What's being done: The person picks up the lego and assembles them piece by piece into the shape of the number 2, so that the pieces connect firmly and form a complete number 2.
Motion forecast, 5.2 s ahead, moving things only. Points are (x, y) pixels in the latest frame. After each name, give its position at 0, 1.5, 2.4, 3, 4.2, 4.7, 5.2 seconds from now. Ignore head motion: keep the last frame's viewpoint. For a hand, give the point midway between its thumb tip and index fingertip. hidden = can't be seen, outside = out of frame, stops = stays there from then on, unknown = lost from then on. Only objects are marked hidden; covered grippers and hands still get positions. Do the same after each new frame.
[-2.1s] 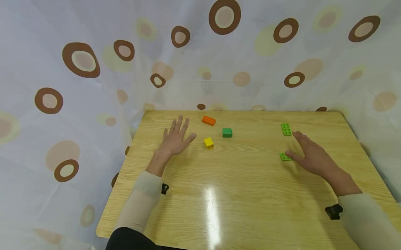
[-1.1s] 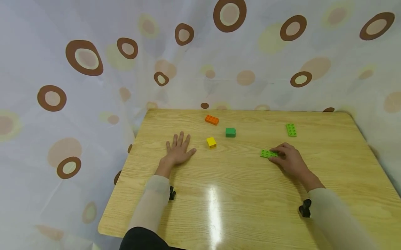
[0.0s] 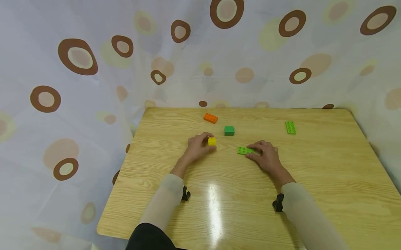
yellow square lego brick: (212, 142) (244, 148) (245, 151) (246, 153) (229, 143) stops
left hand: (219, 141) (249, 149) (248, 150) (249, 151) (189, 137) (189, 136) unknown
right hand: (250, 150) (250, 151) (250, 151) (252, 151) (244, 125) (233, 125) (223, 121)

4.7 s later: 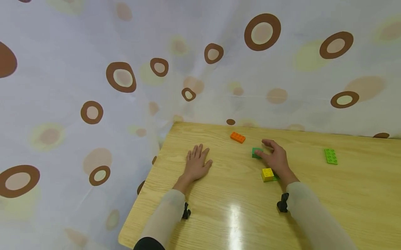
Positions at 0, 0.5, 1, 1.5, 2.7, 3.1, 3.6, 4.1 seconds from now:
lime green flat lego plate: (275, 178) (275, 178) (275, 178) (275, 178) (275, 178) (262, 174) (269, 182) (268, 185)
yellow square lego brick: (268, 174) (268, 174) (268, 174) (268, 174) (268, 174) (252, 172) (264, 179) (265, 182)
orange long lego brick: (237, 138) (237, 138) (237, 138) (239, 137) (264, 134) (277, 136) (280, 140) (280, 145)
right hand: (261, 144) (250, 140) (243, 137) (244, 138) (271, 136) (286, 138) (289, 141) (290, 145)

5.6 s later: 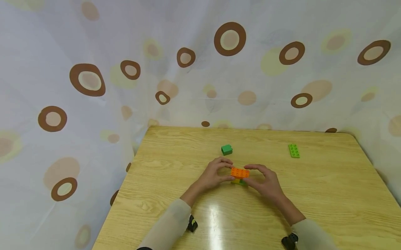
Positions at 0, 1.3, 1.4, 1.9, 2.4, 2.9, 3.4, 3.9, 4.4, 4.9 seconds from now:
right hand: (248, 171) (238, 172) stops

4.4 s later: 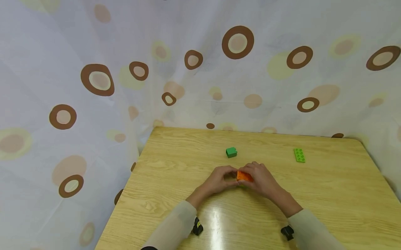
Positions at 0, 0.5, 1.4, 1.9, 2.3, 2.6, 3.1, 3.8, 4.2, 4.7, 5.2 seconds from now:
dark green square lego brick: (231, 152) (231, 152) (231, 152) (231, 152) (231, 152) (231, 152) (237, 151) (254, 169) (253, 173) stops
right hand: (241, 175) (241, 175) (273, 152) (261, 149) (236, 148) (234, 149) (240, 150) (254, 168) (253, 173) stops

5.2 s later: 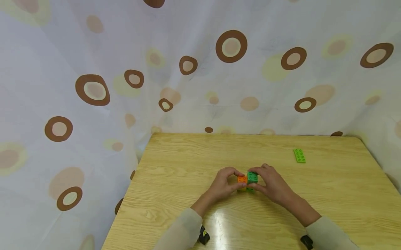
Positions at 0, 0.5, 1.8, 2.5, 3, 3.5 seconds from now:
lime green flat lego plate: (300, 156) (300, 156) (295, 155) (251, 171) (249, 176) (249, 176)
right hand: (251, 177) (258, 168) (300, 149) (255, 165) (252, 172) (252, 172)

